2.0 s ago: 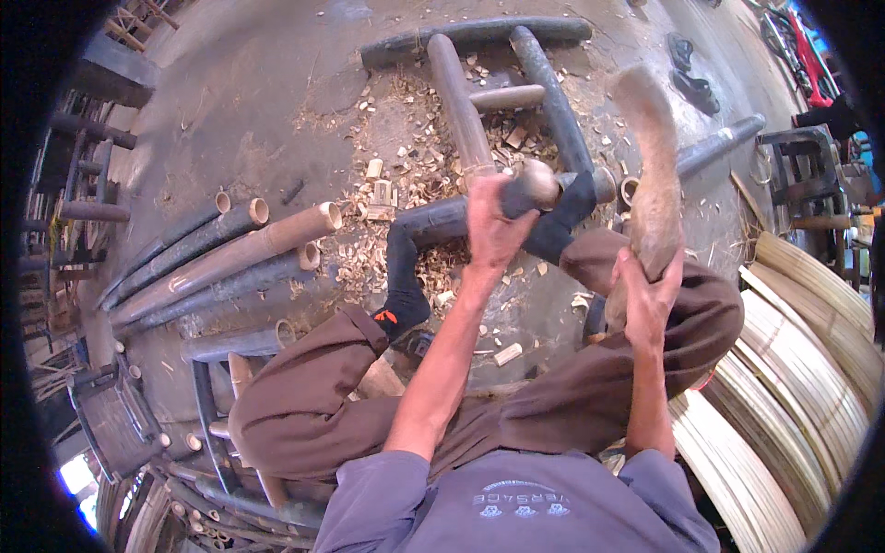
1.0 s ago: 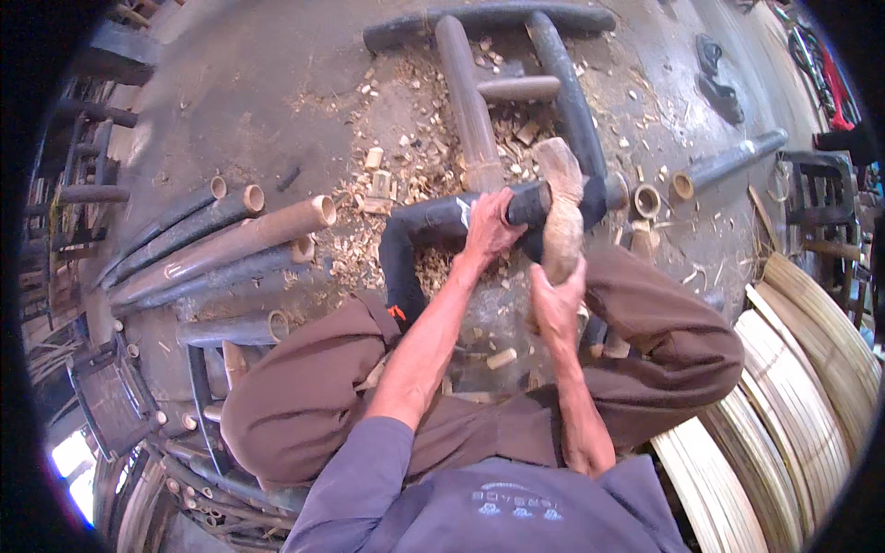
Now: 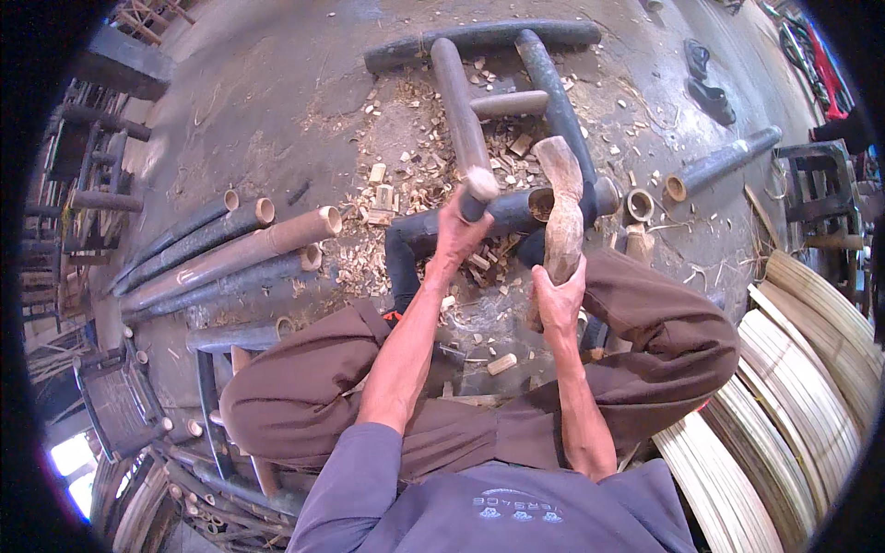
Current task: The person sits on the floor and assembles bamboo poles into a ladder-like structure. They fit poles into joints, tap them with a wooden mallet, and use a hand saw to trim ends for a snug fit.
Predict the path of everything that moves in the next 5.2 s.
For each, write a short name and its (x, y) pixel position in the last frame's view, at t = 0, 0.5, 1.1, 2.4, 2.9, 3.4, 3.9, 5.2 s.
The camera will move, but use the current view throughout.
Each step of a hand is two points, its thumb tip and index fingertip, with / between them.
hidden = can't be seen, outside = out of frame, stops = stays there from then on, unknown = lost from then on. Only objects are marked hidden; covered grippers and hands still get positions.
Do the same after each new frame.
wooden mallet: (563, 225) (468, 183) (282, 163) (401, 140) (673, 213) (687, 180) (551, 201) (232, 186)
black-handled chisel: (472, 205) (375, 237) (382, 242) (453, 225) (516, 213) (506, 202) (506, 205) (375, 250)
left hand: (493, 212)/(481, 189) (391, 230)/(381, 223) (402, 238)/(389, 231) (486, 225)/(479, 210) (536, 224)/(517, 202) (520, 211)/(504, 193) (522, 214)/(505, 196) (400, 233)/(382, 221)
right hand: (537, 269)/(565, 250) (481, 254)/(514, 203) (341, 230)/(334, 138) (459, 213)/(465, 124) (643, 269)/(681, 247) (626, 237)/(669, 226) (556, 234)/(582, 216) (300, 235)/(279, 151)

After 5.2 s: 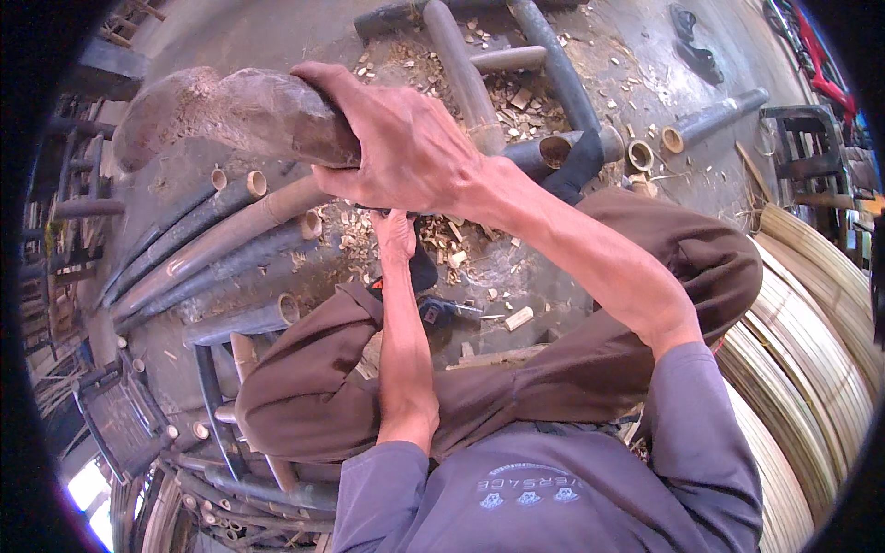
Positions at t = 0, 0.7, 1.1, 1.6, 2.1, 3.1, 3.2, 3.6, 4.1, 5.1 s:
wooden mallet: (249, 113) (294, 163) (332, 175) (366, 168) (674, 153) (577, 160) (609, 164) (649, 167) (576, 176) (599, 167)
black-handled chisel: (380, 210) (400, 208) (411, 206) (407, 201) (539, 171) (512, 165) (530, 169) (529, 175) (517, 173) (447, 107)
left hand: (407, 190)/(385, 181) (415, 193)/(396, 183) (417, 193)/(400, 189) (429, 195)/(416, 185) (561, 185)/(542, 157) (534, 177)/(519, 154) (545, 181)/(533, 160) (539, 192)/(532, 165) (529, 185)/(520, 159) (487, 112)/(475, 104)
right hand: (327, 167)/(308, 74) (362, 193)/(341, 137) (389, 195)/(363, 151) (428, 185)/(397, 143) (653, 199)/(683, 178) (573, 209)/(600, 184) (590, 211)/(621, 190) (622, 212)/(658, 199) (564, 222)/(593, 204) (571, 211)/(605, 192)

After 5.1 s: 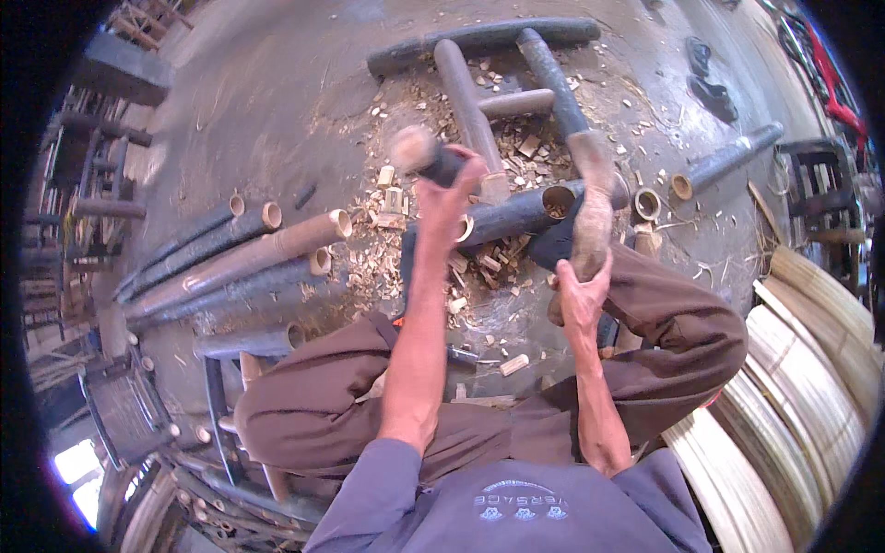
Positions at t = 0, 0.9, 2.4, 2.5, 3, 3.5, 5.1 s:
wooden mallet: (593, 221) (277, 338) (587, 227) (627, 238) (687, 269) (563, 231) (542, 143)
black-handled chisel: (440, 165) (399, 243) (533, 243) (529, 239) (515, 224) (508, 223) (433, 229)
left hand: (478, 170)/(468, 160) (416, 245)/(404, 233) (556, 254)/(542, 224) (544, 252)/(534, 224) (524, 240)/(515, 210) (523, 239)/(513, 210) (461, 232)/(459, 222)
right hand: (562, 267)/(599, 246) (350, 360)/(350, 289) (580, 305)/(594, 269) (617, 290)/(617, 269) (631, 310)/(615, 289) (543, 270)/(567, 262) (538, 198)/(564, 192)

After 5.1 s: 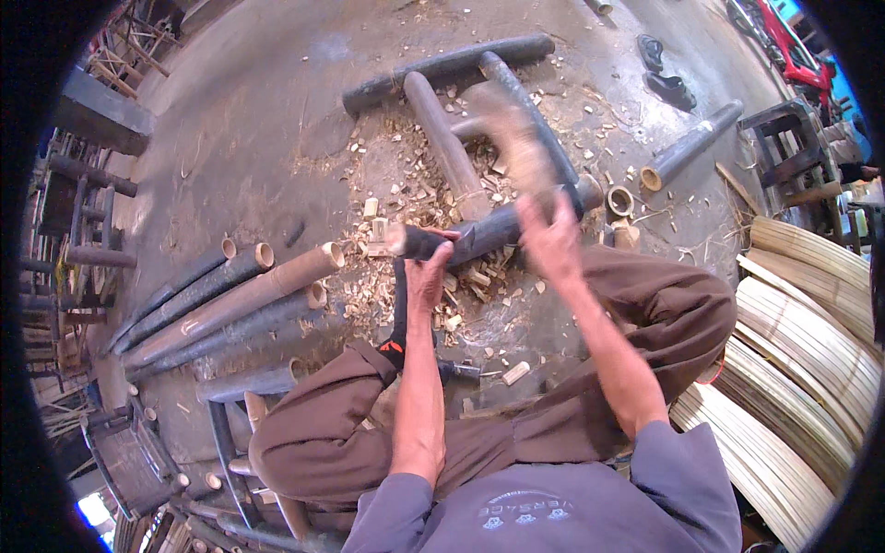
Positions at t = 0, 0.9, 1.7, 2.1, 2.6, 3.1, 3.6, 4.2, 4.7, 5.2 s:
wooden mallet: (523, 155) (623, 203) stops
black-handled chisel: (429, 246) (498, 239) (475, 274) (491, 250) (456, 277) (465, 279) (456, 285) (449, 273) (482, 244) (425, 261)
left hand: (456, 246)/(452, 237) (460, 231)/(448, 180) (495, 270)/(468, 285) (473, 231)/(489, 241) (445, 266)/(472, 271) (451, 255)/(465, 270) (451, 255)/(456, 268) (462, 250)/(446, 271) (455, 223)/(478, 234) (390, 212)/(372, 209)
right hand: (525, 205)/(548, 199) (500, 239)/(499, 228) (459, 275)/(456, 273) (479, 263)/(468, 240) (470, 294)/(457, 270) (456, 293)/(448, 260) (438, 280)/(444, 250) (436, 263)/(443, 248) (479, 258)/(460, 234) (434, 235)/(430, 240)

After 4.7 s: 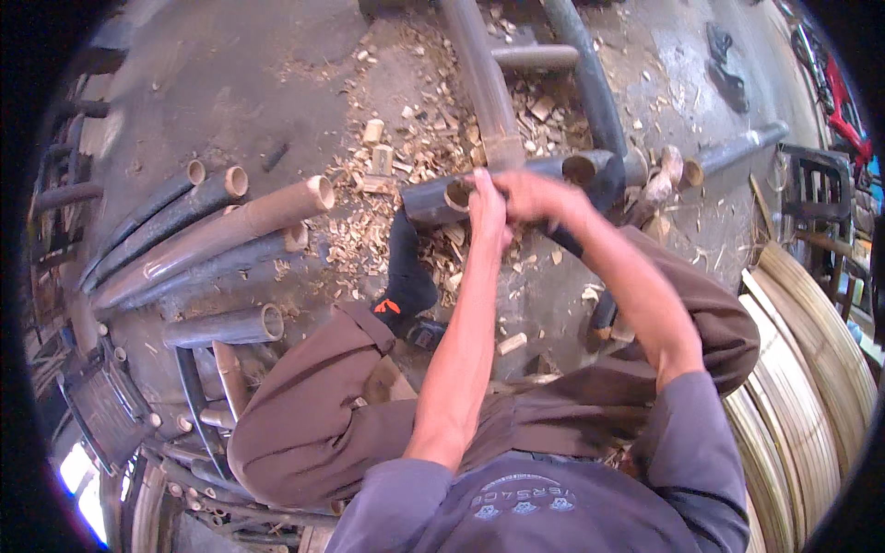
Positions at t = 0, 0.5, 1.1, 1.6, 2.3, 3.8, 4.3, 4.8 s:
black-handled chisel: (498, 198) (428, 209) (587, 141) (432, 142) (525, 174) (433, 162) (438, 160) (448, 146)
left hand: (471, 170)/(492, 184) (395, 147)/(372, 140) (310, 151)/(292, 142) (379, 110)/(405, 105) (543, 130)/(546, 126) (433, 99)/(432, 105) (431, 99)/(426, 108) (462, 88)/(462, 93)
right hand: (493, 215)/(473, 182) (444, 181)/(437, 183) (602, 150)/(632, 99) (410, 99)/(408, 126) (532, 134)/(513, 127) (430, 118)/(413, 130) (433, 116)/(413, 127) (460, 107)/(449, 101)

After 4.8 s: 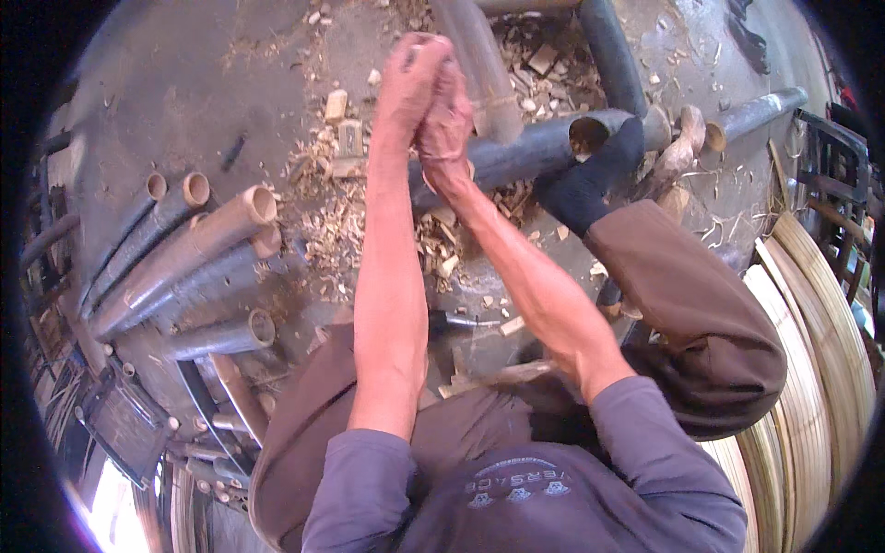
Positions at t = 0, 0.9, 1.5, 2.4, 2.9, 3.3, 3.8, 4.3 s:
black-handled chisel: (429, 118) (409, 118) (519, 175) (389, 142) (517, 150) (418, 148) (480, 115) (537, 224)
left hand: (440, 43)/(442, 48) (364, 77)/(359, 83) (589, 142)/(579, 129) (337, 117)/(350, 110) (576, 110)/(571, 105) (371, 80)/(362, 93) (449, 167)/(478, 169) (541, 216)/(515, 196)
right hand: (439, 70)/(426, 59) (383, 81)/(378, 87) (575, 141)/(546, 108) (365, 111)/(365, 118) (562, 124)/(541, 103) (394, 86)/(381, 119) (518, 80)/(521, 53) (500, 258)/(543, 193)

